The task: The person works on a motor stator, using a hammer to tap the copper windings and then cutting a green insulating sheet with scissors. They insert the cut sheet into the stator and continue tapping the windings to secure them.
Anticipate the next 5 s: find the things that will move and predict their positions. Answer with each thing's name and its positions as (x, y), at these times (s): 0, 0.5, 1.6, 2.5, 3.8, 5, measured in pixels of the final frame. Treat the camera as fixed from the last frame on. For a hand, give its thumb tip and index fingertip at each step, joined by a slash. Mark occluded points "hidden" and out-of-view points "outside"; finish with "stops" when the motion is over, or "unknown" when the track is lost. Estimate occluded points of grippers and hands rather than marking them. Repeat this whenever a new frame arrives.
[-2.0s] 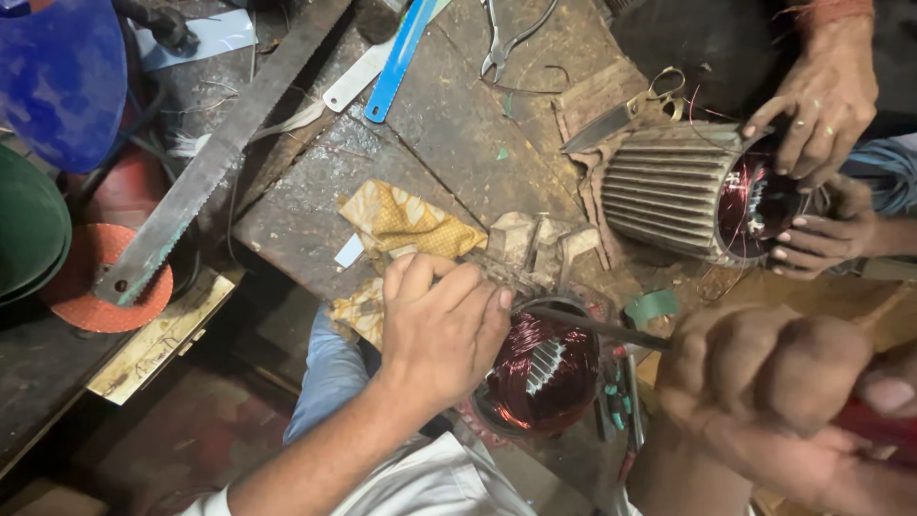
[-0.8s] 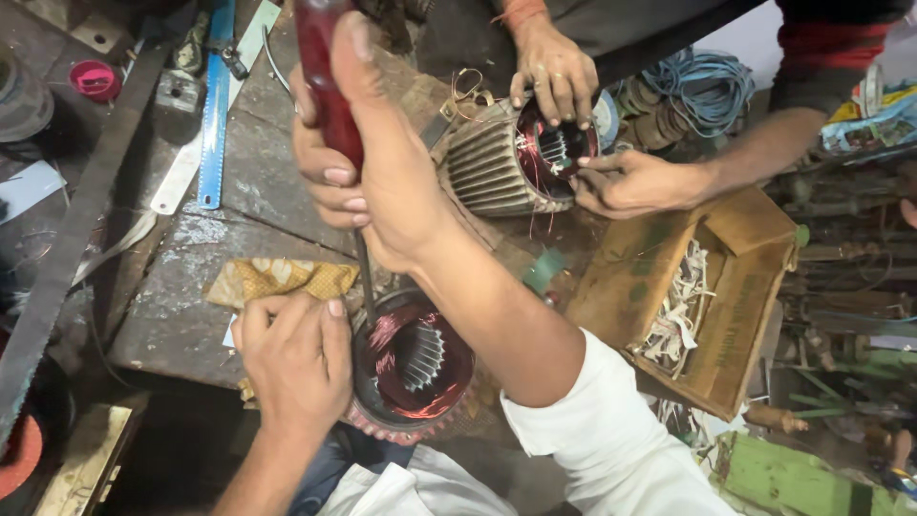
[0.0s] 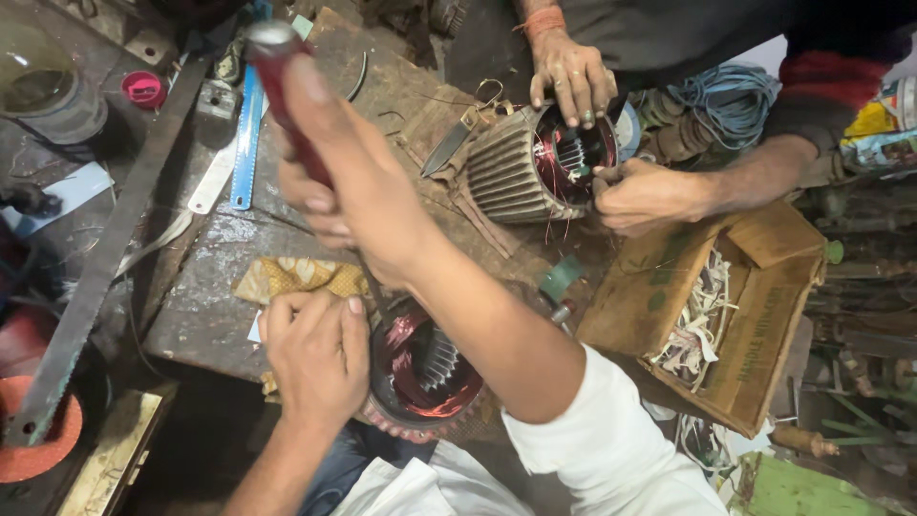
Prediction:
red-handled screwdriver: (321, 175) (565, 289) (474, 313) (534, 201) (638, 377) (529, 316)
red motor stator with copper windings: (424, 367) (430, 365) (414, 376) (425, 366) (446, 373) (459, 388)
left hand: (359, 304)/(354, 313) (366, 305)/(365, 311) (365, 310)/(361, 324) (369, 307)/(362, 327) (417, 287)/(395, 305) (437, 385)/(437, 338)
right hand: (321, 80)/(290, 154) (701, 280)/(565, 281) (488, 304)/(420, 322) (636, 158)/(549, 191) (700, 423)/(644, 375) (552, 346)/(561, 322)

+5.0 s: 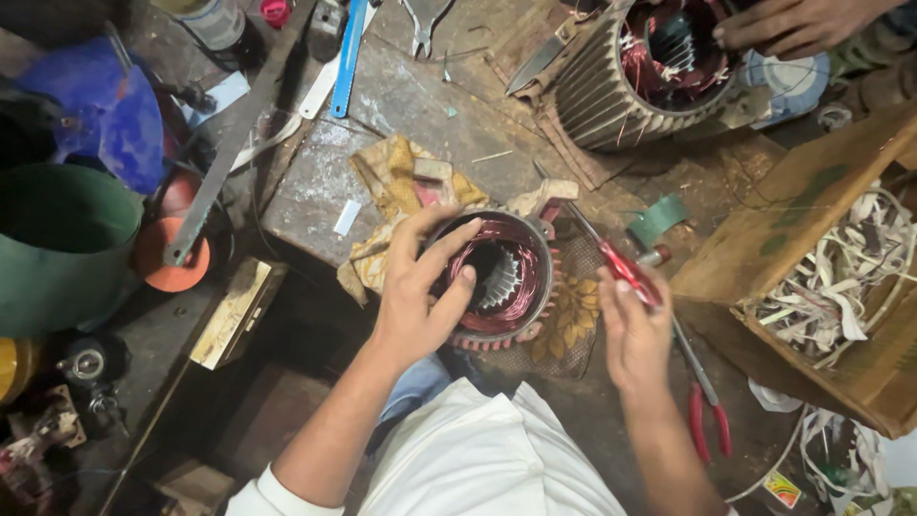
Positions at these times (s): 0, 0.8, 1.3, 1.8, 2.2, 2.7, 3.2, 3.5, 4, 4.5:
red-handled screwdriver: (608, 254) (550, 295) stops
red motor stator with copper windings: (490, 278) (488, 274) (492, 269) (488, 275) (489, 273) (485, 270) (469, 263) (474, 262) (459, 256) (451, 249)
left hand: (469, 272)/(472, 224) (438, 303)/(465, 284) (425, 327)/(470, 277) (447, 280)/(445, 269) (456, 285)/(453, 278) (441, 317)/(447, 281) (430, 308)/(413, 264) (434, 327)/(423, 266) (414, 314)/(401, 264) (409, 309)/(396, 256)
right hand: (626, 284)/(644, 262) (538, 309)/(518, 298) (550, 332)/(533, 283) (532, 298)/(524, 283) (517, 296)/(518, 283) (553, 322)/(547, 300) (600, 401)/(604, 387) (672, 423)/(676, 416) (841, 437)/(865, 438) outside

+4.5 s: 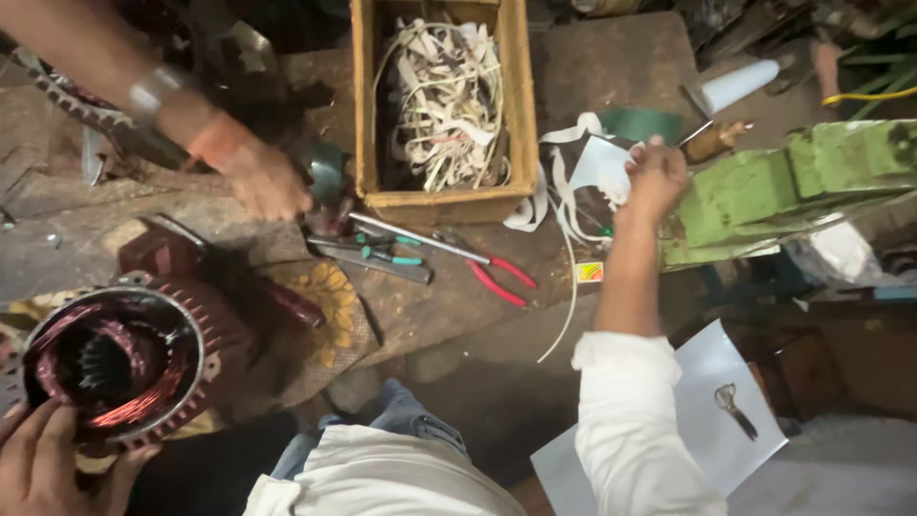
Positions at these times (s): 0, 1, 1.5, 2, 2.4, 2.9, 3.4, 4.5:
small green insulating sheet piece: (640, 125) (308, 330) (283, 97) (304, 135) stops
left hand: (148, 437)/(69, 413) (192, 503)/(170, 465) outside/(21, 507) outside outside (168, 511)/(156, 497) outside outside
right hand: (656, 115)/(652, 126) (285, 346)/(283, 302) (266, 144)/(263, 146) (278, 228)/(310, 177) (361, 340)/(360, 324) (412, 340)/(414, 318) (405, 325)/(395, 305) (376, 380)/(373, 352)

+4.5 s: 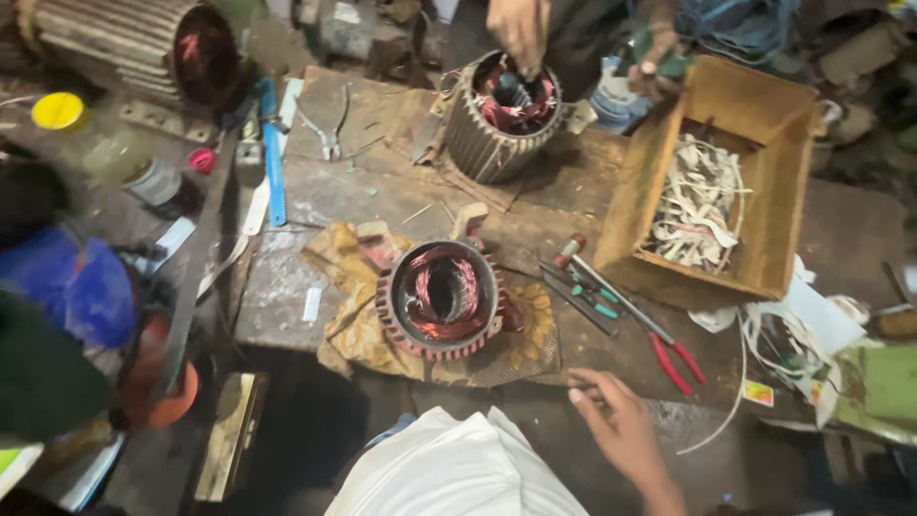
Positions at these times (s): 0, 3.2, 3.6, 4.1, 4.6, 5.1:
rolled green insulating sheet: (46, 370) hidden hidden hidden (426, 192) (480, 216)
brass-handled scissors: (433, 122) (402, 173) (405, 174) (405, 162) (573, 344) (517, 329)
right hand: (575, 395)/(575, 372) (408, 164)/(386, 150) (397, 142)/(391, 132) (447, 166)/(445, 149) (560, 383)/(556, 371) (544, 392)/(541, 384)

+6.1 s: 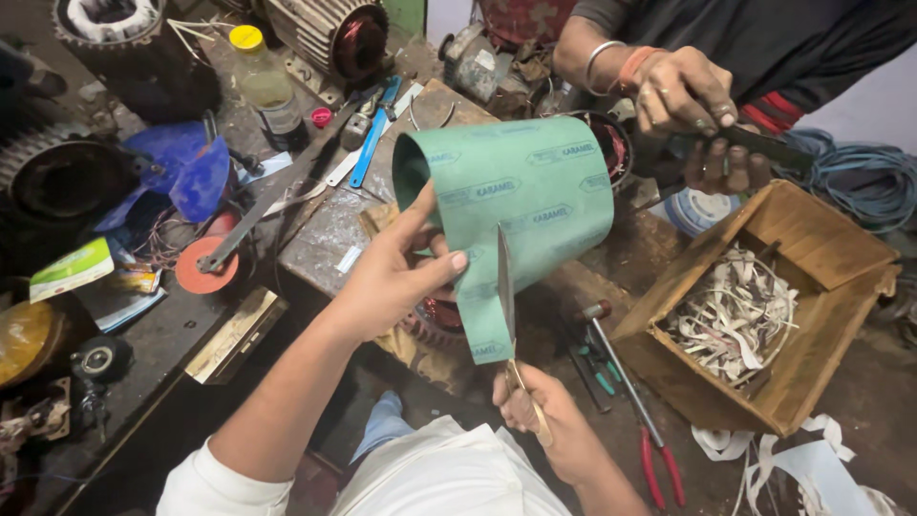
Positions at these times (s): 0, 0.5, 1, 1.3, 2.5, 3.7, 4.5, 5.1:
rolled green insulating sheet: (509, 201) (503, 212) (485, 197) (483, 205) (488, 196) (502, 194) (480, 182) (508, 214)
brass-handled scissors: (512, 344) (497, 355) (487, 333) (484, 346) (487, 326) (493, 320) (488, 329) (482, 312)
left hand: (462, 261)/(445, 177) (441, 219)/(434, 180) (459, 264)/(447, 184) (433, 200)/(432, 174) (458, 249)/(449, 175) (459, 244)/(439, 150) (452, 233)/(439, 178) (458, 277)/(444, 183)
right hand: (513, 403)/(501, 403) (490, 410)/(499, 415) (480, 389)/(484, 397) (479, 410)/(490, 412) (493, 380)/(487, 389) (497, 378)/(491, 384) (491, 387)/(485, 395) (474, 366)/(475, 379)

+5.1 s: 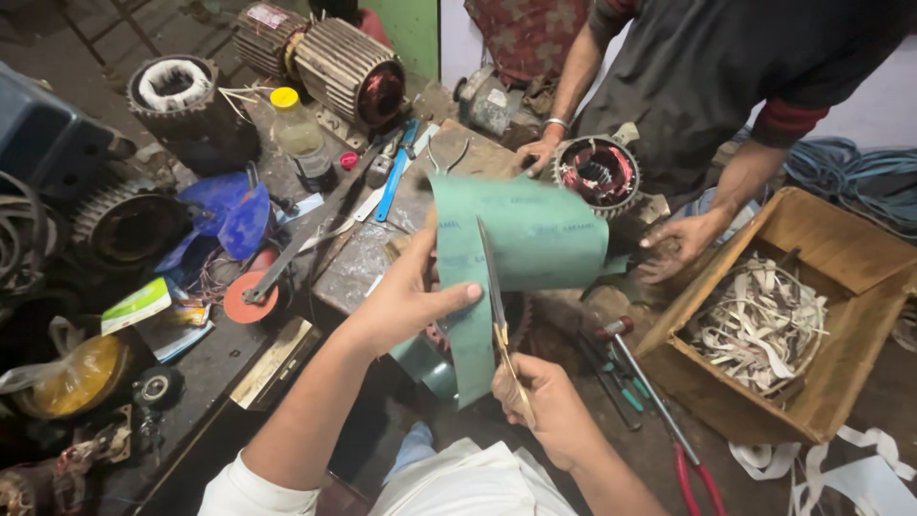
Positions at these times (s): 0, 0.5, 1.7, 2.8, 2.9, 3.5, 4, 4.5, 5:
rolled green insulating sheet: (519, 234) (511, 208) (494, 217) (494, 217) (494, 217) (494, 217) hidden hidden hidden
brass-handled scissors: (500, 327) (504, 324) (562, 325) (599, 404) stops
long green insulating strip: hidden hidden (438, 301) (605, 302) (602, 285) (628, 233) (536, 221) (539, 228) (535, 242)
left hand: (474, 292)/(458, 209) (464, 251)/(426, 161) (438, 280)/(447, 248) (443, 304)/(450, 284) (408, 288)/(416, 264) (422, 264)/(430, 249) (420, 294)/(442, 286) (433, 310)/(448, 304) (440, 325)/(451, 317)
right hand: (495, 378)/(497, 392) (517, 383)/(506, 391) (549, 372)/(551, 378) (739, 315)/(741, 314) (773, 304)/(775, 302) (562, 298)/(557, 276) (496, 340)/(491, 309) (512, 352)/(496, 323) (504, 362)/(495, 333)

